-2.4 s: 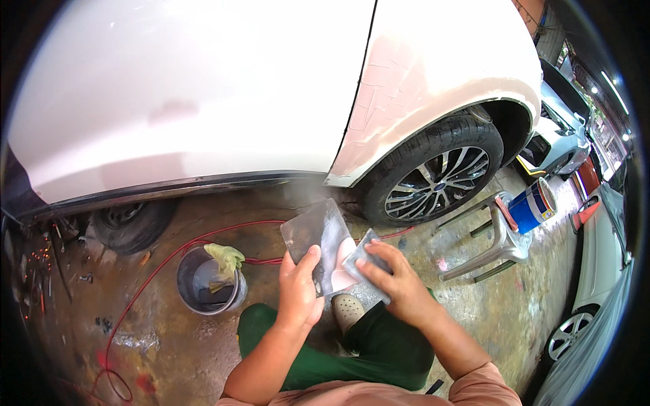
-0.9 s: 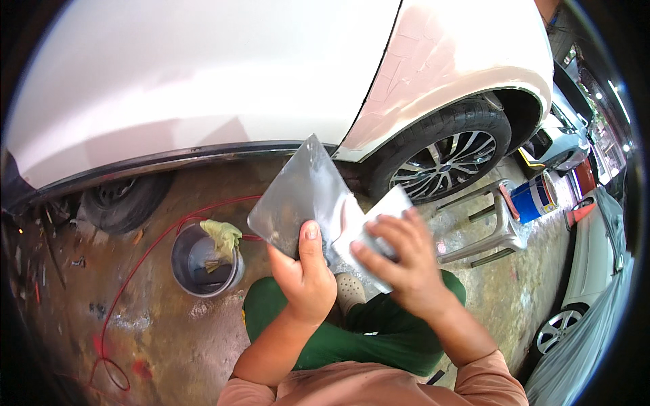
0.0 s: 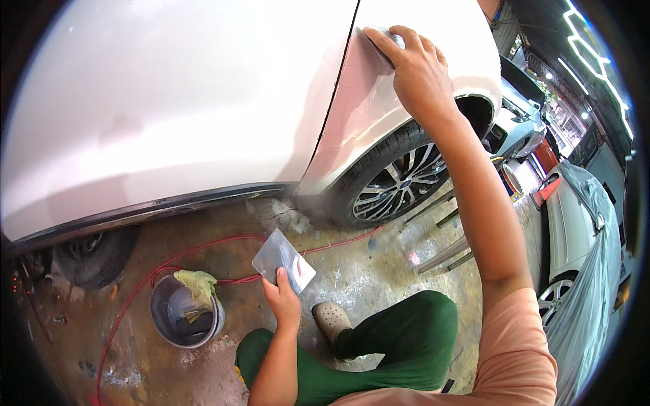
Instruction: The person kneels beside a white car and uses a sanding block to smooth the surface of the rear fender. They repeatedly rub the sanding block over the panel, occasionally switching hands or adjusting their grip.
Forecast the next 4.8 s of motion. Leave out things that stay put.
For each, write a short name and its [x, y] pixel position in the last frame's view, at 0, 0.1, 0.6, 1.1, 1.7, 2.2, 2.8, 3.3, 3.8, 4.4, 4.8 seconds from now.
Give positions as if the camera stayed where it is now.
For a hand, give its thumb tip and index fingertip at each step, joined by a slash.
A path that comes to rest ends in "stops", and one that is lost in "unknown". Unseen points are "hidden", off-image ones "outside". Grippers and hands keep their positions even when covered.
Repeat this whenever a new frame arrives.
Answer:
square metal putty plate: [283, 261] [282, 261] [281, 263] [282, 262] [281, 263] [306, 227] [282, 228] [301, 268] [285, 263] [284, 260] [278, 264]
thin metal filler spreader: [384, 45] [381, 45] [376, 52] [377, 50] [378, 50] [356, 246] [356, 237] [393, 61] [375, 44] [370, 79] [363, 118]
left hand: [280, 269]/[275, 263] [279, 269]/[274, 263] [277, 270]/[273, 263] [277, 269]/[273, 262] [277, 270]/[273, 262] [294, 231]/[293, 216] [287, 253]/[261, 229] [298, 278]/[292, 271] [281, 272]/[278, 267] [279, 269]/[274, 260] [273, 272]/[264, 264]
right hand: [400, 57]/[370, 30] [398, 56]/[368, 28] [384, 65]/[364, 37] [392, 67]/[365, 39] [385, 70]/[366, 40] [371, 279]/[345, 261] [367, 272]/[331, 263] [407, 78]/[380, 46] [391, 53]/[369, 24] [384, 92]/[357, 55] [366, 135]/[333, 106]

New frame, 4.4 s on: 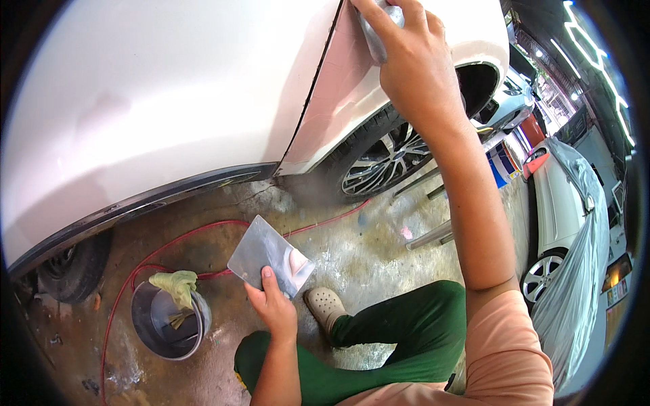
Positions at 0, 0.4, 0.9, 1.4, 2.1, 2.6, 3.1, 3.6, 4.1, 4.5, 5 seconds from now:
square metal putty plate: [269, 258] [262, 264] [258, 283] [257, 294] [324, 254] [273, 279] [268, 281] [262, 289] [270, 284] [333, 247] [319, 257]
thin metal filler spreader: [380, 26] [367, 79] [336, 139] [311, 180] [378, 278] outside outside [375, 124] [359, 206] [383, 264] [460, 221]
left hand: [264, 271]/[257, 259] [257, 276]/[246, 264] [252, 298]/[233, 283] [252, 310]/[233, 295] [322, 262]/[317, 250] [265, 283]/[260, 272] [259, 287]/[253, 273] [254, 295]/[247, 282] [261, 290]/[255, 277] [328, 254]/[320, 241] [309, 259]/[304, 248]
right hand: [399, 46]/outside [368, 101]/[327, 61] [325, 153]/[305, 130] [304, 197]/[285, 183] [392, 302]/[364, 285] [455, 20]/outside [448, 7]/outside [375, 144]/[365, 117] [365, 227]/[345, 205] [404, 284]/[377, 267] [499, 219]/[475, 199]

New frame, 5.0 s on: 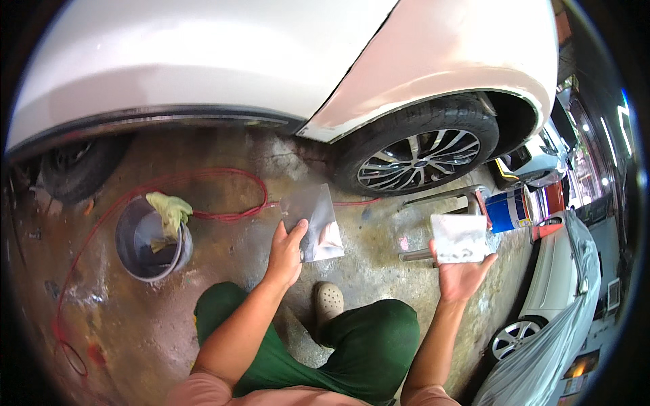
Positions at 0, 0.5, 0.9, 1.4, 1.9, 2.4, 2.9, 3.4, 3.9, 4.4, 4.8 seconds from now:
square metal putty plate: [313, 223] [290, 228] [287, 226] [289, 224] [286, 224] [288, 223] [292, 225] [291, 225] [300, 232] [379, 236] [430, 202]
thin metal filler spreader: [458, 239] [379, 137] [368, 121] [370, 127] [389, 119] [405, 135] [401, 131] [400, 129] [429, 255] [429, 264] [461, 258]
left hand: [303, 221]/[302, 210] [280, 226]/[281, 215] [277, 223]/[277, 213] [279, 222]/[280, 211] [278, 222]/[278, 211] [274, 220]/[277, 209] [281, 223]/[283, 210] [279, 224]/[282, 213] [285, 234]/[288, 217] [370, 232]/[366, 215] [424, 228]/[411, 186]
right hand: [495, 250]/[478, 222] [367, 167]/[352, 145] [356, 149]/[342, 131] [357, 153]/[344, 136] [376, 149]/[363, 125] [389, 168]/[381, 139] [386, 164]/[379, 135] [385, 159]/[379, 131] [477, 268]/[449, 235] [430, 292]/[424, 267] [444, 286]/[450, 262]

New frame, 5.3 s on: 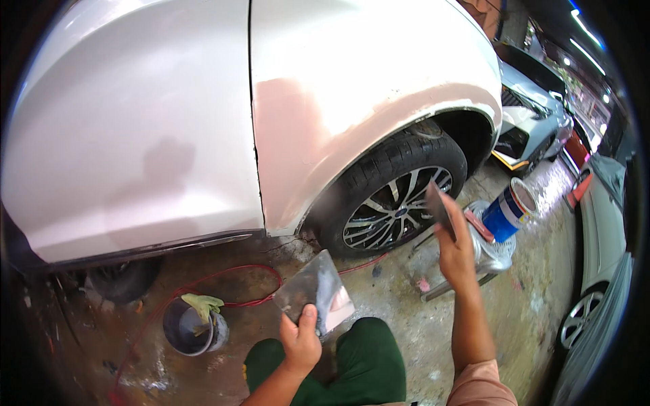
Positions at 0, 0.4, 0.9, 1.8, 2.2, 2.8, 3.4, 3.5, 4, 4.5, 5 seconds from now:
square metal putty plate: [314, 293] [244, 178] [233, 217] [244, 218] [262, 218] [335, 227] [343, 185] [366, 214] [368, 252] [346, 245] [354, 250]
thin metal filler spreader: [440, 209] [402, 105] [343, 80] [344, 79] [367, 144] [385, 243] [423, 213] [440, 145] [381, 60] [400, 124] [389, 69]
left hand: [309, 310]/[303, 288] [232, 202]/[211, 181] [219, 237]/[207, 215] [229, 230]/[223, 212] [247, 230]/[241, 211] [324, 226]/[317, 212] [347, 212]/[332, 195] [365, 224]/[351, 217] [366, 257]/[359, 252] [344, 252]/[341, 248] [352, 257]/[348, 250]
right hand: [440, 231]/[440, 196] [428, 117]/[388, 96] [362, 91]/[329, 75] [373, 87]/[331, 74] [378, 162]/[348, 147] [391, 270]/[376, 244] [429, 233]/[413, 214] [451, 166]/[429, 144] [389, 70]/[360, 57] [406, 141]/[383, 121] [414, 78]/[388, 56]

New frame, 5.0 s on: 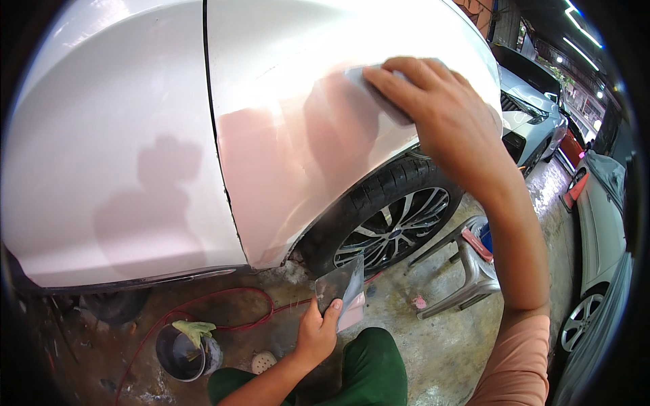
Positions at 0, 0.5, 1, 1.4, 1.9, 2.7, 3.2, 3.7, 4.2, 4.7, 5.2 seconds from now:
square metal putty plate: [340, 292] [335, 292] [324, 270] [314, 271] [300, 272] [323, 284] [330, 286] [328, 288] [333, 278] [341, 284] [318, 277]
thin metal filler spreader: [378, 91] [382, 102] [372, 283] [396, 280] [406, 229] [396, 94] [425, 67] [417, 90] [394, 287] [394, 282] [414, 235]
left hand: [337, 301]/[334, 291] [330, 300]/[328, 289] [313, 274]/[311, 258] [307, 281]/[300, 263] [296, 287]/[291, 272] [318, 297]/[315, 290] [325, 298]/[322, 288] [319, 300]/[314, 286] [321, 280]/[320, 263] [335, 294]/[332, 281] [312, 295]/[309, 277]
right hand: [410, 102]/[377, 74] [411, 111]/[379, 93] [382, 307]/[364, 288] [397, 299]/[383, 281] [414, 246]/[398, 228] [423, 102]/[387, 83] [457, 80]/[420, 54] [442, 98]/[413, 75] [391, 311]/[386, 288] [398, 302]/[385, 281] [428, 261]/[411, 240]

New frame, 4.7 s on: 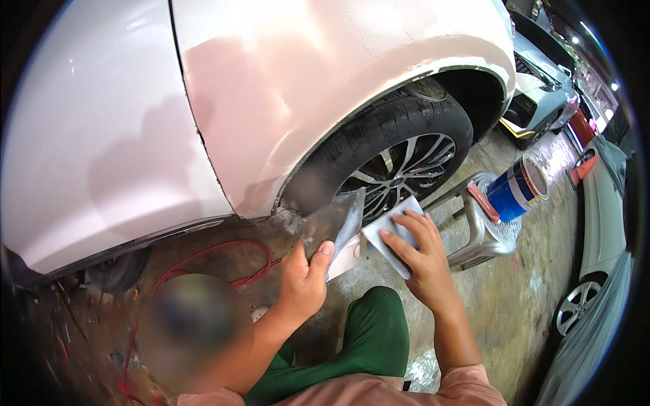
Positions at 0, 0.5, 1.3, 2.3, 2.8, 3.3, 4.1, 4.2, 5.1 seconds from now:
square metal putty plate: [333, 233] [307, 224] [318, 232] [324, 238] [325, 239] [329, 243] [334, 237] [332, 243] [326, 231]
thin metal filler spreader: [395, 234] [418, 179] outside outside [460, 58] outside [384, 263] [368, 282] [368, 280]
left hand: [326, 245]/[324, 229] [299, 245]/[297, 225] [311, 243]/[309, 232] [319, 247]/[314, 236] [320, 251]/[316, 242] [325, 253]/[321, 242] [322, 237]/[323, 225] [323, 241]/[325, 232] [322, 241]/[317, 230]
right hand: [399, 257]/[384, 232] [434, 212]/[415, 184] [461, 3]/outside outside [473, 77]/[450, 47] outside [380, 289]/[377, 261] [368, 303]/[357, 281] [367, 301]/[356, 289]

